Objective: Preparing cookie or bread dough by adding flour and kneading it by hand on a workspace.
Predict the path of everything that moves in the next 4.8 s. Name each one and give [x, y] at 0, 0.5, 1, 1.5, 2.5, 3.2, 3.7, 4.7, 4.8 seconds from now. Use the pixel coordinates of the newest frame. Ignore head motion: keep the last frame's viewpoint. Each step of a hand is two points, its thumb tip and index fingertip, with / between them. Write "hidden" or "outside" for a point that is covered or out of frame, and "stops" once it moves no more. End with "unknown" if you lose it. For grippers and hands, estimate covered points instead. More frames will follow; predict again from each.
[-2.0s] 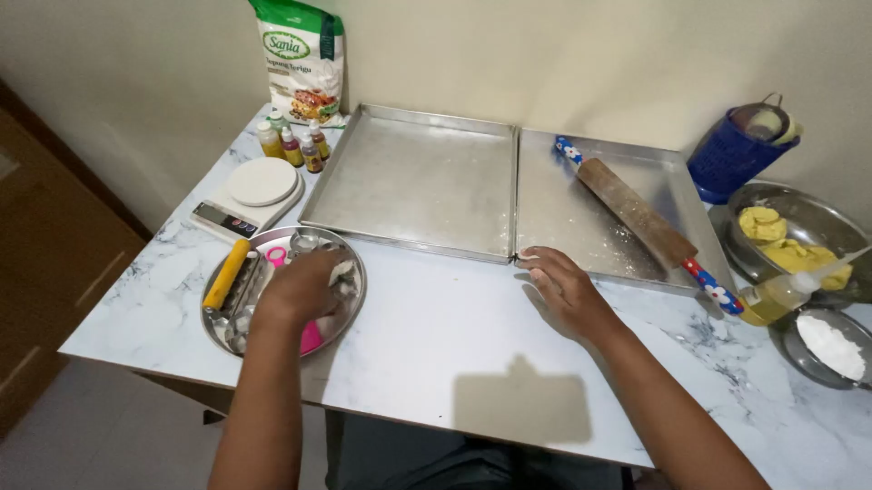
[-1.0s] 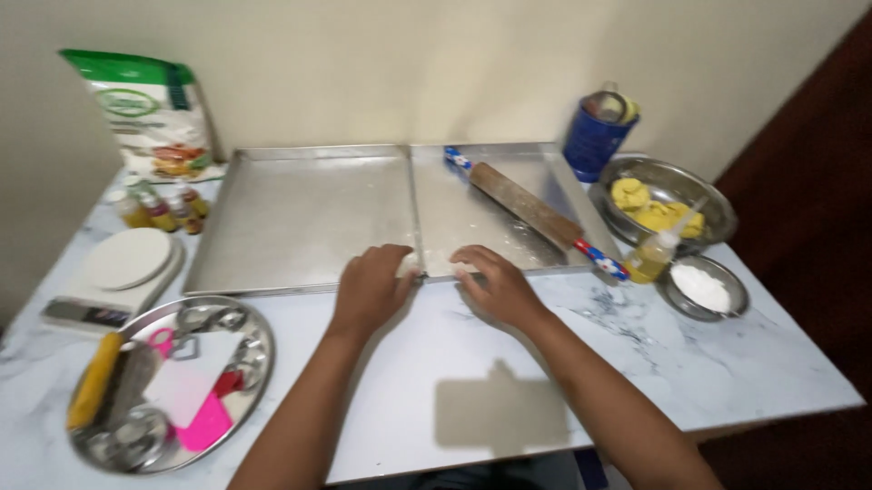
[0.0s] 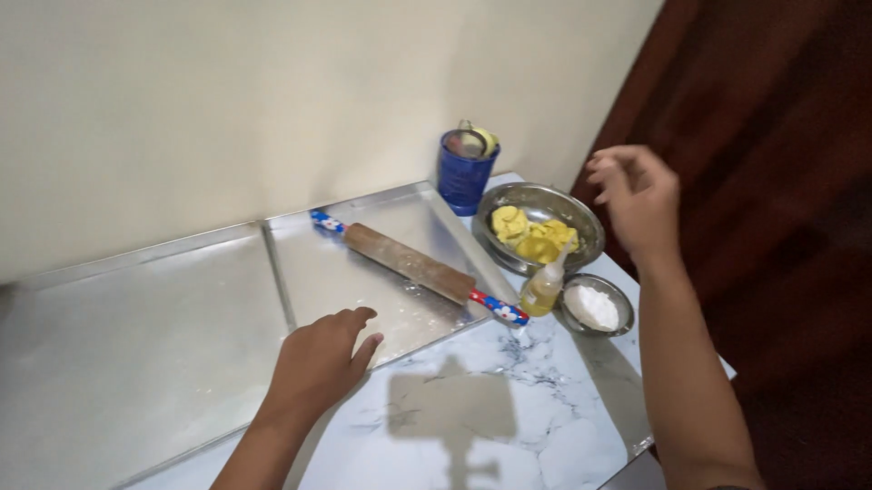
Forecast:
yellow dough lump: [559, 235] [559, 235] [564, 254] [558, 250] [561, 257] [564, 253] [571, 215] [378, 346] [344, 379]
left hand: [378, 337]/[370, 319] [414, 316]/[409, 295] [406, 314]/[401, 289] [403, 321]/[397, 292] [418, 326]/[412, 296] [422, 328]/[416, 297] [426, 330]/[423, 300] [277, 342]/[267, 313] [249, 353]/[236, 322]
right hand: [602, 165]/[598, 160] [566, 239]/[556, 218] [561, 276]/[535, 241] [574, 278]/[547, 250] [562, 279]/[528, 260] [555, 254]/[549, 244] [565, 207]/[575, 202] [385, 334]/[386, 290] [354, 364]/[353, 318]

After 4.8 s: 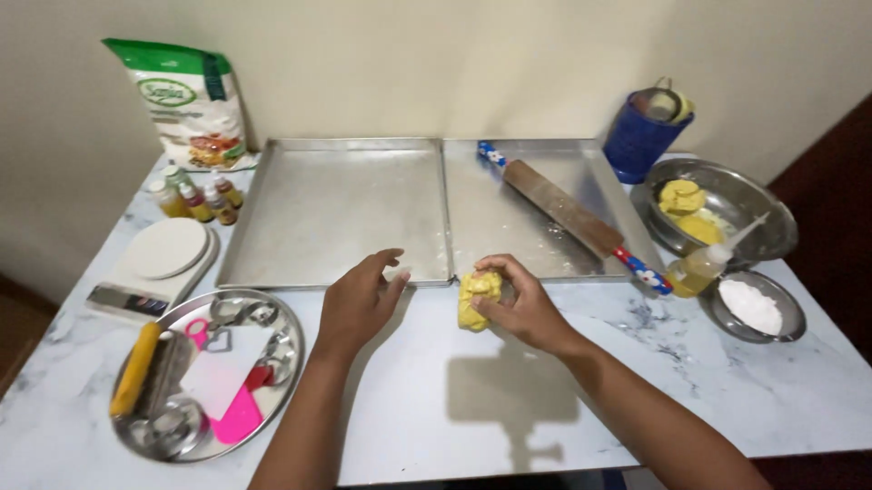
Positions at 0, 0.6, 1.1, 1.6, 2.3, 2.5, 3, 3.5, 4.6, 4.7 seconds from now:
yellow dough lump: [478, 299] [419, 349] [412, 372] [434, 375] stops
left hand: [407, 274]/[398, 253] [374, 331]/[366, 306] [362, 351]/[354, 327] [376, 339]/[367, 314] [387, 344]/[378, 320] [388, 342]/[376, 319] [382, 343]/[374, 317] [386, 339]/[377, 317] [385, 319]/[377, 295] [382, 316]/[373, 293]
right hand: [475, 302]/[476, 269] [415, 367]/[413, 330] [430, 363]/[424, 334] [490, 355]/[487, 331] [669, 350]/[659, 336] [670, 345]/[664, 339] [672, 350]/[666, 336] [669, 349]/[664, 338] [697, 317]/[696, 308] [688, 316]/[688, 307]

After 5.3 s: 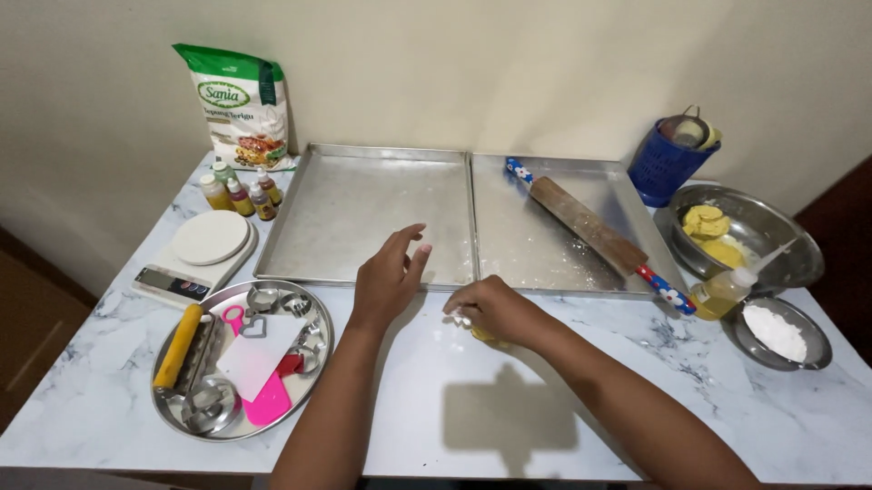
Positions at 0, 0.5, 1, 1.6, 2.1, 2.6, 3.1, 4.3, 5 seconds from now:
yellow dough lump: [485, 335] [485, 335] [484, 328] [496, 304] [469, 325] [455, 324] [458, 323] [446, 310] [448, 328]
right hand: [452, 316]/[444, 314] [448, 317]/[437, 318] [484, 338]/[469, 310] [485, 308]/[485, 282] [467, 333]/[454, 306] [452, 331]/[442, 311] [466, 323]/[446, 310] [461, 318]/[450, 311] [452, 345]/[437, 314]

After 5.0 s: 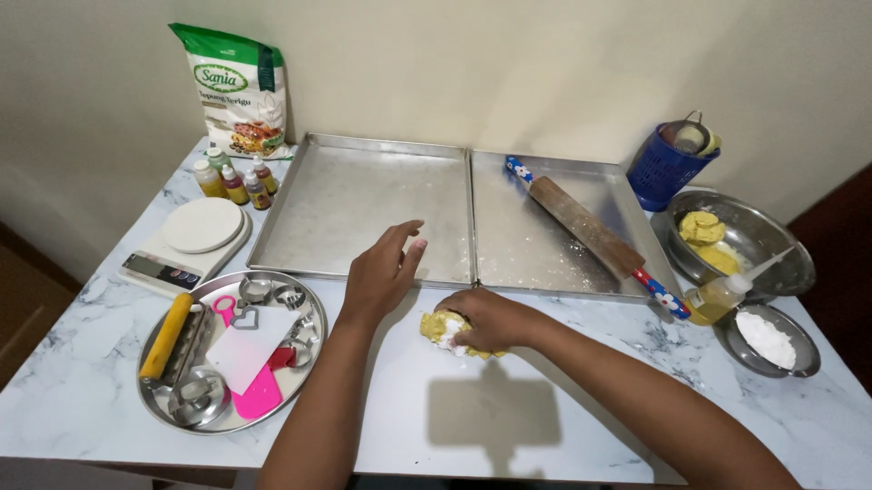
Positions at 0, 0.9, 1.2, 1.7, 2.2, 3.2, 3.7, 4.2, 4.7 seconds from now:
yellow dough lump: [448, 331] [441, 329] [446, 337] [449, 321] [447, 328] [439, 326] [464, 324] [472, 328] [454, 327]
right hand: [452, 348]/[437, 316] [434, 336]/[429, 315] [441, 337]/[418, 316] [455, 326]/[440, 302] [454, 335]/[435, 317] [442, 345]/[427, 322] [468, 344]/[456, 308] [475, 339]/[452, 308] [457, 325]/[447, 315]

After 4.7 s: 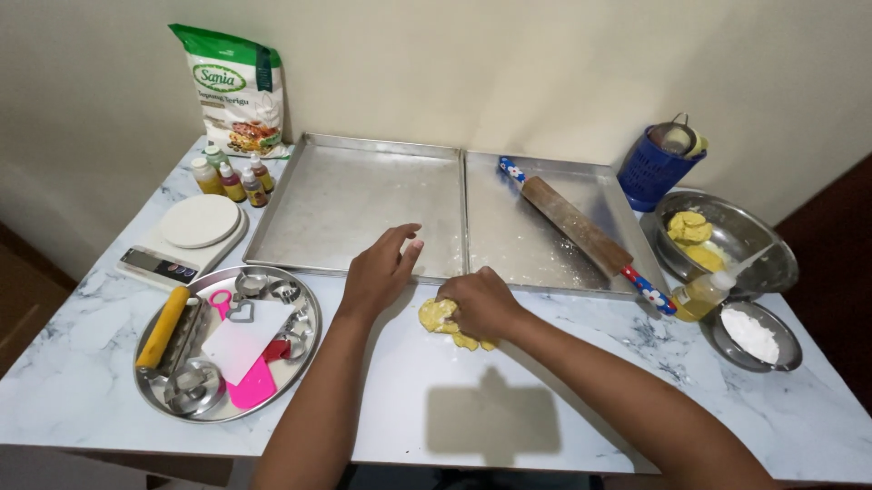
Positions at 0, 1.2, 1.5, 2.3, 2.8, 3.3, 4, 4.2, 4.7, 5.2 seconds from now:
yellow dough lump: [448, 321] [453, 328] [454, 326] [479, 325] [474, 325] stops
left hand: [420, 242]/[416, 229] [420, 241]/[416, 228] [418, 242]/[415, 229] [418, 242]/[415, 230] [419, 244]/[415, 232] [420, 245]/[416, 236] [408, 238]/[405, 226] [381, 219]/[379, 207] [381, 302]/[374, 305] [271, 315]/[264, 287]
right hand: [451, 319]/[442, 310] [457, 316]/[448, 306] [460, 320]/[457, 310] [483, 318]/[467, 301] [478, 323]/[476, 310] [496, 313]/[474, 304] [496, 329]/[476, 306] [494, 324]/[486, 310] [502, 299]/[496, 277] [489, 312]/[484, 298]

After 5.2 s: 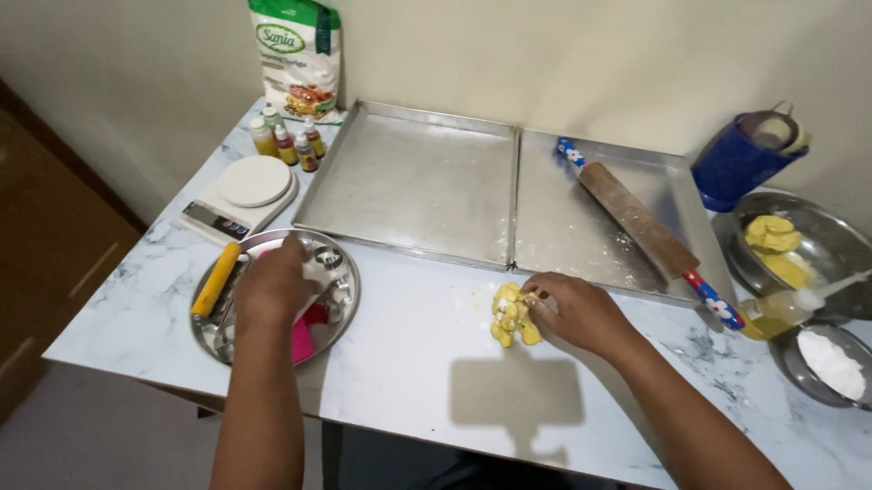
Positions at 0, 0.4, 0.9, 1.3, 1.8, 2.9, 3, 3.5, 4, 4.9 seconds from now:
white plastic dough scraper: [312, 283] [293, 289] [294, 284] [383, 315] [440, 314] [457, 304] [466, 310] [489, 314] [446, 395] [456, 377]
left hand: [316, 285]/[311, 257] [312, 319]/[277, 264] [325, 320]/[280, 230] [370, 280]/[362, 279] [432, 288]/[414, 279] [447, 275]/[433, 271] [454, 282]/[441, 272] [443, 306]/[451, 294] [412, 407]/[434, 397] [422, 375]/[437, 377]

